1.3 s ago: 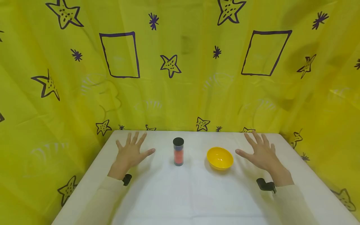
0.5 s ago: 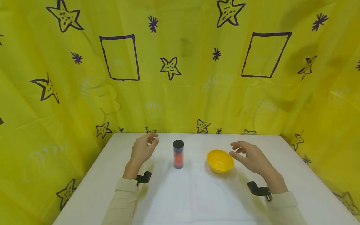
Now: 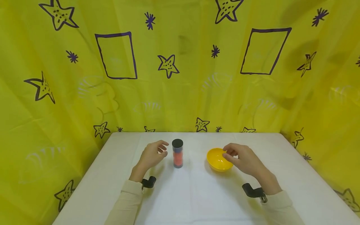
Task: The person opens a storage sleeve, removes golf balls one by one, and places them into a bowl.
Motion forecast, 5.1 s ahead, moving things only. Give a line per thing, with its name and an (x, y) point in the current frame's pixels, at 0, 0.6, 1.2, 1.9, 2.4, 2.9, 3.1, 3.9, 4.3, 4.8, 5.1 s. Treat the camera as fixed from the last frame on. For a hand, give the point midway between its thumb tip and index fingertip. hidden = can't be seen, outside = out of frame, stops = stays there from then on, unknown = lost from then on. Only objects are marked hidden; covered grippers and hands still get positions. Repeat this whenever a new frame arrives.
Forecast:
clear plastic tube: (178, 155) (178, 155) (181, 155) (188, 157) (189, 158) (190, 158) (190, 159) (190, 161) (188, 162) (185, 159) (185, 158)
black round cap: (178, 143) (177, 143) (183, 146) (197, 154) (201, 156) (202, 157) (202, 158) stops
blue golf ball: (178, 150) (178, 150) (182, 152) (191, 155) (194, 157) (196, 158) (195, 159) (195, 161) (194, 162) (191, 158) (190, 157)
orange golf ball: (178, 156) (178, 156) (181, 157) (185, 157) (185, 158) (187, 159) (187, 160) (187, 161) (185, 162) (182, 159) (181, 158)
left hand: (170, 149) (181, 156) (186, 156) (192, 159) (193, 159) (193, 161) (193, 162) (194, 164) (192, 165) (189, 162) (188, 161)
right hand: (226, 155) (216, 161) (207, 162) (201, 158) (203, 156) (204, 158) (203, 159) (203, 162) stops

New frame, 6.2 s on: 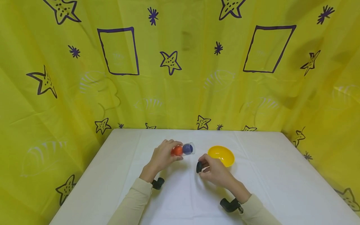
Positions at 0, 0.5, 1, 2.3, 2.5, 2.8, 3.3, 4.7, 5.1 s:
black round cap: (199, 167) (198, 172) (198, 173) (197, 176) stops
blue golf ball: (188, 149) (188, 149) (188, 149) (190, 150) (191, 150) (193, 151) (194, 154) (203, 154) (204, 154)
orange golf ball: (178, 151) (178, 151) (179, 151) (180, 151) (180, 151) (182, 151) (183, 152) (191, 152) (182, 152)
right hand: (201, 169) (200, 175) (201, 175) (201, 174) (202, 166) (203, 159) (202, 156) (205, 156) (206, 156)

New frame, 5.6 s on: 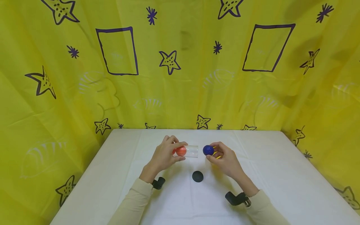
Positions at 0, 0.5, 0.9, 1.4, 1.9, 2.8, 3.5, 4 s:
blue golf ball: (208, 150) (220, 144) (226, 143) (227, 145) (226, 148) (224, 153) (223, 155) (217, 156)
right hand: (211, 152) (223, 146) (228, 144) (230, 146) (229, 148) (227, 154) stops

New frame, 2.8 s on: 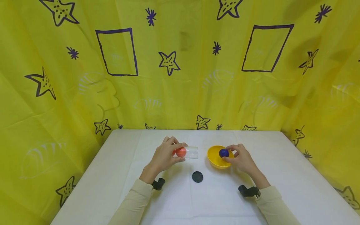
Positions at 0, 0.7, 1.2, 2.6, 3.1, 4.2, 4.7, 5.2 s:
orange golf ball: (181, 152) (181, 152) (181, 151) (184, 152) (188, 154) (205, 155) stops
orange golf ball: (174, 152) (174, 152) (174, 152) (176, 152) (179, 153) (193, 154) stops
right hand: (227, 155) (226, 157) (227, 155) (208, 156) (205, 158) (207, 157) stops

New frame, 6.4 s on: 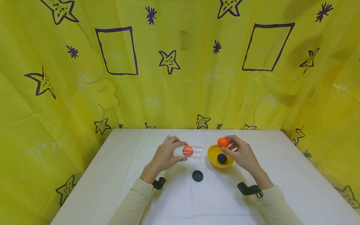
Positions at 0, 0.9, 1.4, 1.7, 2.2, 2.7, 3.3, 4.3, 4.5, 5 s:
orange golf ball: (223, 143) (228, 146) (227, 149) (225, 152) (215, 158) stops
orange golf ball: (188, 151) (186, 151) (185, 151) (185, 151) (185, 151) (185, 151) (187, 151) (206, 155) stops
right hand: (225, 144) (230, 146) (229, 150) (230, 151) (230, 150) (231, 146) (219, 150) (207, 157) stops

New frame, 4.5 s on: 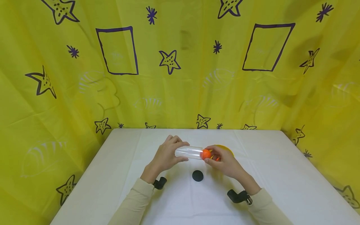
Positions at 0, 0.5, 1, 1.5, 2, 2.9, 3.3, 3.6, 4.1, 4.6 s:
orange golf ball: (206, 154) (207, 154) (211, 150) (219, 145) (225, 142) (226, 148) (226, 149) (226, 149) (221, 154) (221, 154)
right hand: (208, 157) (208, 156) (213, 152) (220, 146) (227, 143) (229, 148) (228, 149) (228, 150) (229, 149) (231, 151)

